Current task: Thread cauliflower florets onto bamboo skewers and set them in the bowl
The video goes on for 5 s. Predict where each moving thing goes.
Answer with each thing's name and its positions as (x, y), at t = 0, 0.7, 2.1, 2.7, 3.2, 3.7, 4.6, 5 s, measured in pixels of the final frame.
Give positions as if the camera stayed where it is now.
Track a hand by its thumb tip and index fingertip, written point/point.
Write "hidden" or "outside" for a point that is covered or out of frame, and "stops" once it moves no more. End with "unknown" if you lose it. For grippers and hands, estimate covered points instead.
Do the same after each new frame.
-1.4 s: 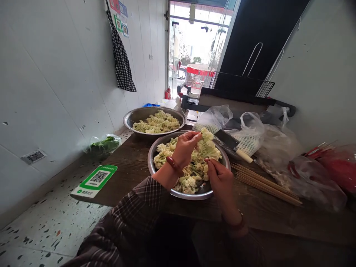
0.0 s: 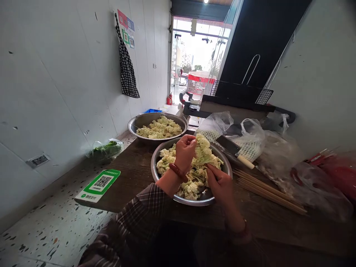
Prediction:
left hand: (198, 141)/(197, 141) (202, 143)/(203, 145) (197, 141)/(197, 141) (198, 141)/(200, 143) (201, 142)/(202, 144) (204, 143)/(204, 144) (206, 140)/(202, 140) (205, 139)/(201, 139)

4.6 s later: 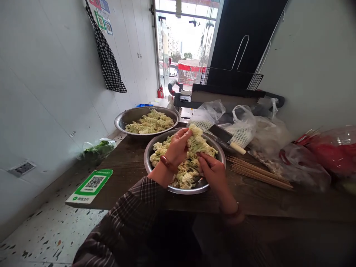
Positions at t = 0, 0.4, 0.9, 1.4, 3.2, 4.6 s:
left hand: (195, 130)/(192, 131) (194, 129)/(191, 131) (200, 132)/(196, 132) (198, 130)/(195, 131) (203, 133)/(200, 131) (194, 128)/(194, 129)

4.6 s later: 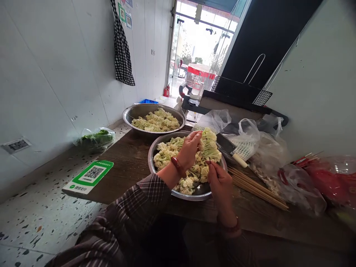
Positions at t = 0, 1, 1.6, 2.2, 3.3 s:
bamboo skewer loaded with cauliflower: (209, 140) (207, 142) (205, 141) (199, 142) (175, 107)
left hand: (205, 134)/(204, 135) (205, 138)/(202, 139) (210, 141)/(207, 138) (203, 139)/(198, 139) (169, 136)/(171, 136)
right hand: (210, 166)/(205, 162) (209, 167)/(204, 164) (207, 165)/(201, 161) (201, 168)/(200, 163) (170, 126)/(173, 127)

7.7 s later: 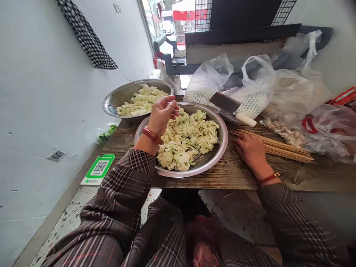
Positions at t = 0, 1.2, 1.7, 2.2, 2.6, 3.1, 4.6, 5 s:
thin bamboo skewer: hidden hidden (218, 173) (218, 172) (218, 172) (216, 171) (211, 158) (210, 159)
pale cauliflower floret: hidden hidden hidden hidden hidden (183, 115) (201, 120) (202, 122)
left hand: (177, 102)/(176, 99) (162, 101)/(162, 99) (166, 103)/(166, 100) (160, 126)/(163, 122) (157, 138)/(164, 139) (189, 120)/(187, 117) (196, 125)/(194, 123) (199, 127)/(199, 123)
right hand: (236, 143)/(236, 144) (236, 143)/(233, 142) (207, 134)/(205, 125) (204, 136)/(201, 128) (206, 136)/(202, 128) (205, 134)/(201, 126) (202, 135)/(201, 126) (201, 135)/(198, 127)

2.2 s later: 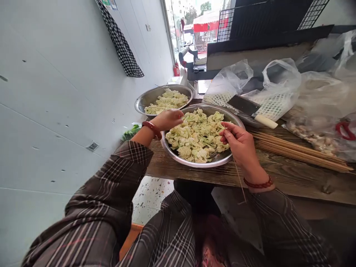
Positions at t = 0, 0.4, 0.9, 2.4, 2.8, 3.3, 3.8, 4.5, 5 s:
thin bamboo skewer: (235, 165) (235, 164) (233, 164) (229, 152) (228, 152) (224, 151) stops
pale cauliflower floret: hidden hidden (203, 111) (221, 116) (221, 117) (216, 115) stops
left hand: (182, 121)/(184, 118) (178, 132)/(183, 134) (209, 116)/(207, 114) (216, 118)/(214, 118) (219, 122)/(218, 119) (214, 116)/(211, 120) (213, 118)/(207, 123) (217, 118)/(209, 122) (217, 119)/(211, 122)
right hand: (223, 130)/(220, 124) (224, 129)/(221, 123) (224, 128)/(220, 122) (221, 129)/(219, 122) (220, 130)/(217, 122) (218, 131)/(214, 126) (218, 130)/(215, 125) (218, 130)/(214, 125) (217, 129)/(215, 133)

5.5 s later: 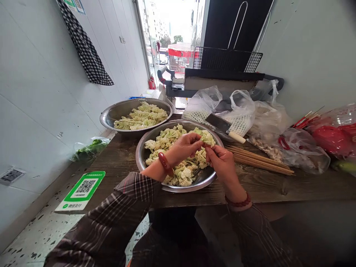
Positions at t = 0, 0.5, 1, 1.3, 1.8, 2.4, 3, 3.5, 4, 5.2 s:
thin bamboo skewer: (214, 169) (214, 168) (214, 171) (214, 173) (214, 174) (215, 174) (210, 168) (204, 154) (208, 161) (215, 168)
pale cauliflower floret: (206, 138) (207, 139) (207, 141) (206, 141) (206, 143) (206, 145) (203, 140) (195, 132) (202, 139) (211, 139)
left hand: (207, 143)/(204, 145) (204, 141)/(203, 144) (204, 143)/(201, 147) (203, 143)/(201, 147) (202, 145)/(198, 146) (202, 146)/(198, 148) (198, 141)/(197, 146) (196, 131)/(190, 143) (203, 135)/(194, 147) (179, 145)/(177, 147)
right hand: (205, 148)/(207, 159) (206, 150)/(209, 162) (206, 150)/(205, 154) (206, 152)/(211, 163) (206, 152)/(209, 164) (205, 153)/(210, 166) (203, 151)/(201, 154) (201, 153)/(197, 150) (202, 151)/(198, 154) (208, 148)/(204, 146)

